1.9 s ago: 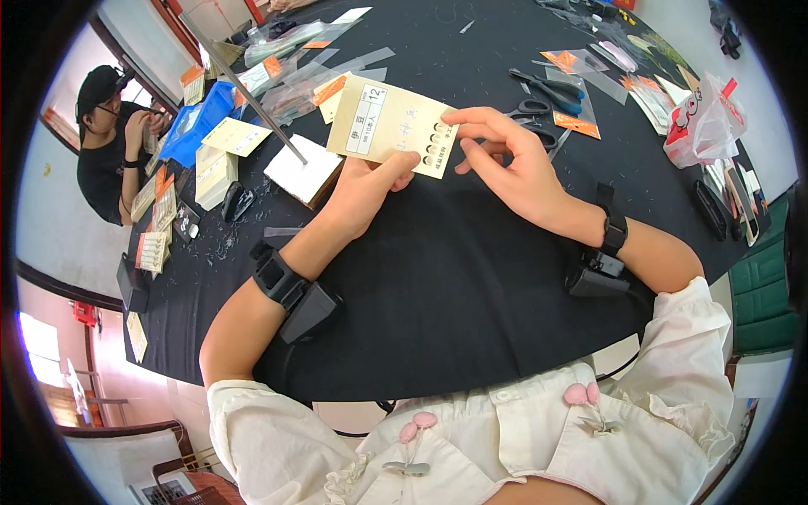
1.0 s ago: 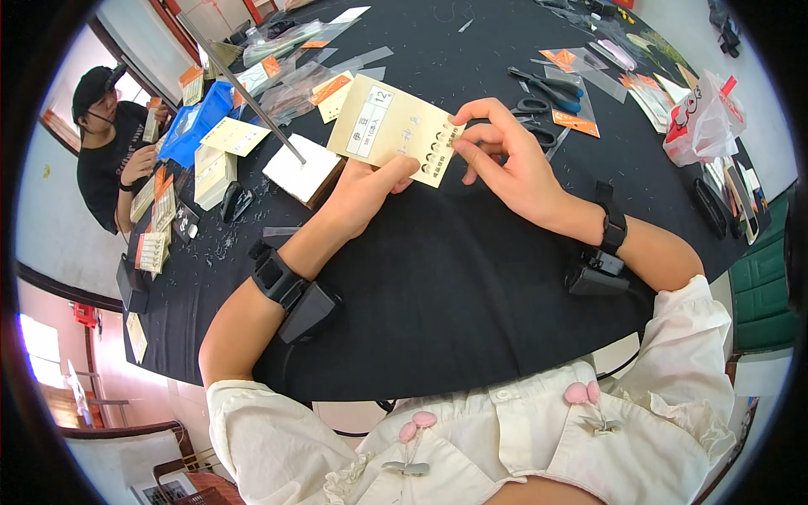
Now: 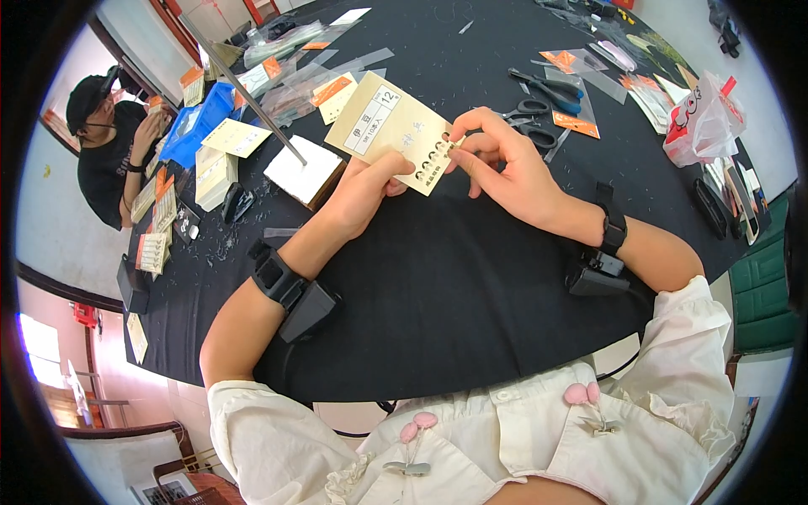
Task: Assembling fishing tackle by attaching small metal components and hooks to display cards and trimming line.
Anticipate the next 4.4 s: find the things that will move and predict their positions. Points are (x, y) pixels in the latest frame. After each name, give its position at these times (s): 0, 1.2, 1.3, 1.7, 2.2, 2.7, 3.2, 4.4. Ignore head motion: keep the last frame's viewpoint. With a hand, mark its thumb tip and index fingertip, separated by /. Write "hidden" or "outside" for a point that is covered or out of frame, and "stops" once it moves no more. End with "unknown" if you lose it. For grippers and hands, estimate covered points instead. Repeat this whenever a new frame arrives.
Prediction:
cream hook display card: (393, 131) (421, 128) (421, 130) (433, 136) (437, 143) (435, 162) stops
fishing line with hooks: hidden hidden hidden hidden hidden (484, 38) (492, 71) (498, 144)
small clear plastic sleeve: (466, 28) (466, 28) (466, 28) (466, 28) (463, 26) (465, 101) (522, 192) (515, 176)
left hand: (409, 162)/(413, 148) (425, 157)/(426, 147) (427, 160)/(430, 149) (439, 185)/(448, 169) (442, 186)/(451, 176) (411, 188)/(373, 210) (471, 196)/(483, 177) (463, 233)/(475, 216)

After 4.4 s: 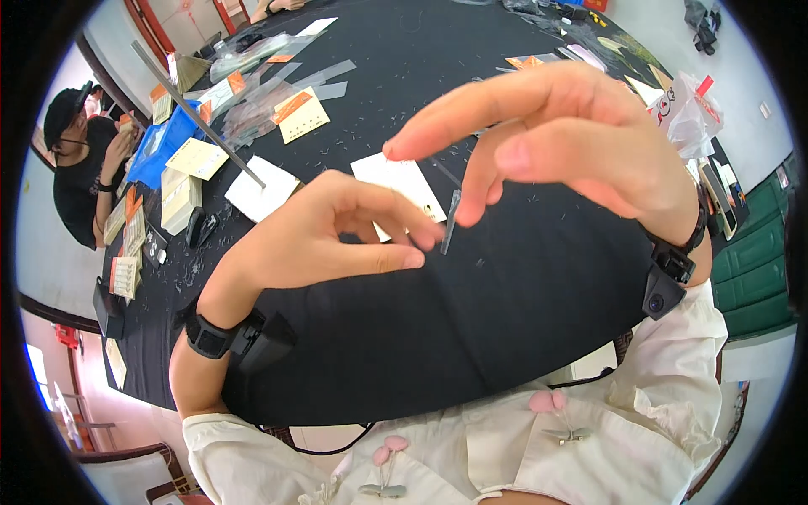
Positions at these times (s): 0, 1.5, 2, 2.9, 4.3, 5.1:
fishing line with hooks: (444, 172) (402, 251) stops
small clear plastic sleeve: (451, 221) (529, 158) stops
left hand: (418, 259)/(432, 239) (381, 213)/(400, 190) (382, 200)/(386, 202) (396, 207)/(396, 208) (389, 201)/(401, 212) (381, 183)/(383, 190)
right hand: (511, 157)/(418, 154) (427, 223)/(427, 208) (424, 206)/(428, 202) (423, 224)/(422, 221) (420, 213)/(415, 209) (530, 107)/(539, 103)

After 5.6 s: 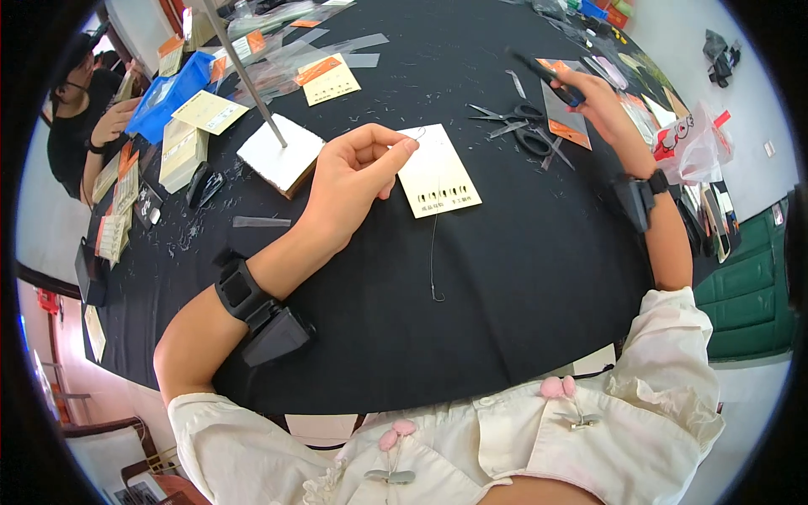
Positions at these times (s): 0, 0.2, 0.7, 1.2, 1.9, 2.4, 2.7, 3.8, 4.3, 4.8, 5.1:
black and teal pliers: (553, 81) (546, 78) (463, 139) (457, 150) (459, 153) (457, 154) (457, 155) (454, 162) (454, 162) (456, 161) (504, 122)
left hand: (415, 144)/(415, 150) (408, 138)/(408, 147) (401, 133)/(404, 137) (406, 135)/(408, 142) (402, 137)/(414, 140) (402, 142)/(412, 147) (404, 144)/(414, 150) stops
right hand: (562, 72)/(555, 78) (567, 62)/(553, 79) (478, 196)/(489, 179) (472, 200)/(483, 185) (480, 185)/(490, 180) (479, 192)/(487, 178) (477, 190)/(487, 176) (475, 191)/(486, 192) (479, 176)/(481, 202) (486, 174)/(486, 201) (519, 133)/(511, 153)

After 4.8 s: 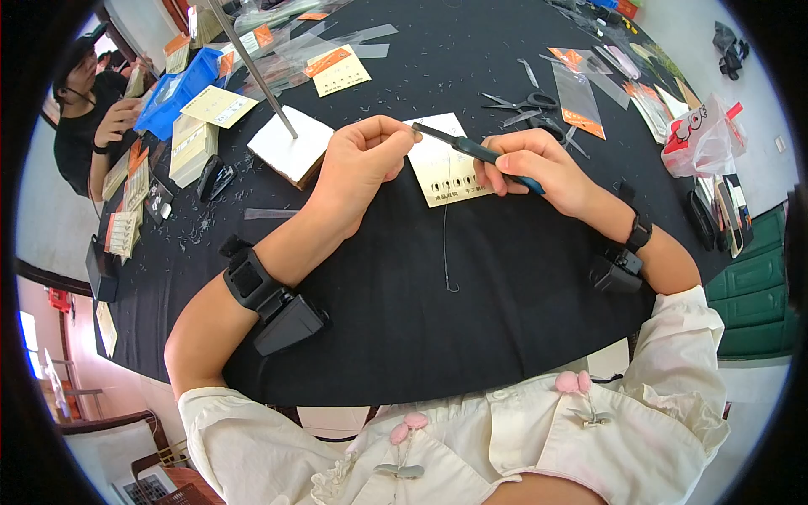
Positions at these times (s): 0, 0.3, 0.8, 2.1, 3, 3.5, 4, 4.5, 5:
black and teal pliers: (470, 149) (517, 110) (550, 83) (566, 90) stops
black scissors: (532, 109) (532, 109) (532, 109) (532, 109) (534, 89) (476, 145) (473, 145) stops
left hand: (413, 135)/(419, 138) (412, 138)/(422, 139) (414, 136)/(423, 141) (417, 136)/(425, 143) (417, 132)/(427, 139) (415, 120)/(424, 129) stops
right hand: (500, 163)/(500, 191) (532, 121)/(525, 142) (569, 94)/(573, 101) (579, 73)/(578, 63) (541, 99)/(530, 73) (489, 183)/(509, 155) (486, 179)/(505, 154) (482, 181)/(500, 161) (483, 176)/(503, 162)

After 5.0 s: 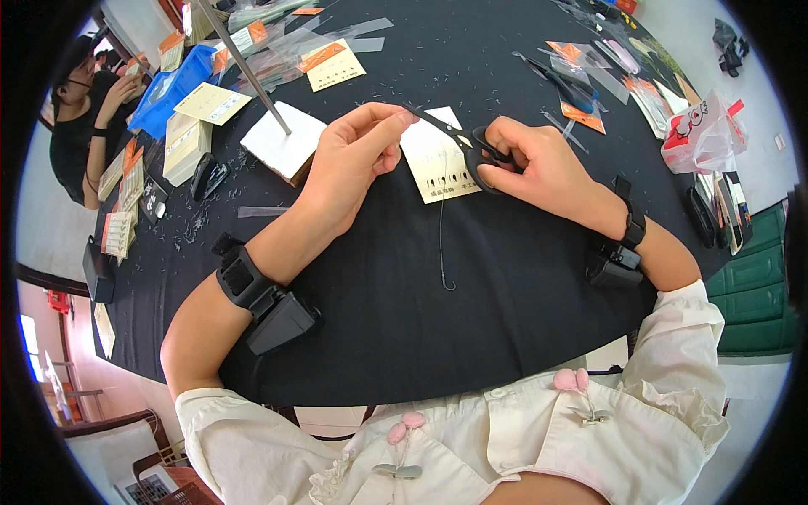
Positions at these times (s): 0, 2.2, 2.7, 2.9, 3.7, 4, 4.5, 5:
fishing line with hooks: (442, 215) (442, 215) (399, 163) (389, 166) (379, 177) (444, 272) (445, 281) (319, 238)
black scissors: (463, 141) (475, 123) (473, 124) (473, 124) (473, 126) (477, 121) (484, 116) (504, 116)
left hand: (407, 113)/(415, 119) (400, 124)/(404, 130) (363, 277)/(362, 270) (345, 280)/(346, 269) (326, 260)/(328, 250) (422, 263)/(433, 251) (425, 270)/(432, 264) (422, 151)/(422, 153)
right hand: (480, 171)/(501, 157) (489, 149)/(500, 139) (484, 152)/(496, 144) (482, 152)/(495, 145) (482, 153)/(493, 145) (483, 151)/(493, 141) (488, 143)/(498, 132) (509, 127)/(525, 117)

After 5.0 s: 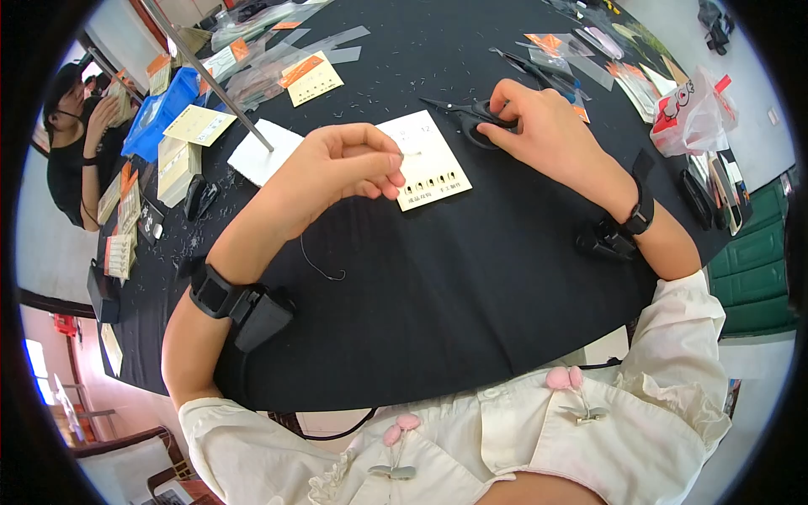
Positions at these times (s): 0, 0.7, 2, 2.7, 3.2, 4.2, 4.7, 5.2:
fishing line with hooks: (304, 250) (303, 253) (312, 264) stops
black and teal pliers: (539, 71) (536, 70) (412, 84) (434, 105) (431, 121) (429, 128) (427, 129) (425, 134)
black scissors: (473, 115) (432, 106) stops
left hand: (397, 157)/(399, 159) (375, 127)/(381, 129) (382, 134)/(387, 134) (365, 119)/(373, 119) (367, 120)/(375, 122) (365, 120)/(371, 118) (364, 120)/(373, 120) (366, 122)/(373, 127)
right hand: (487, 125)/(503, 113) (543, 79)/(552, 67) (399, 116)/(405, 111) (449, 113)/(445, 119) (448, 154)/(454, 135) (445, 145)/(452, 137) (443, 144)/(451, 142) (440, 150)/(448, 148)

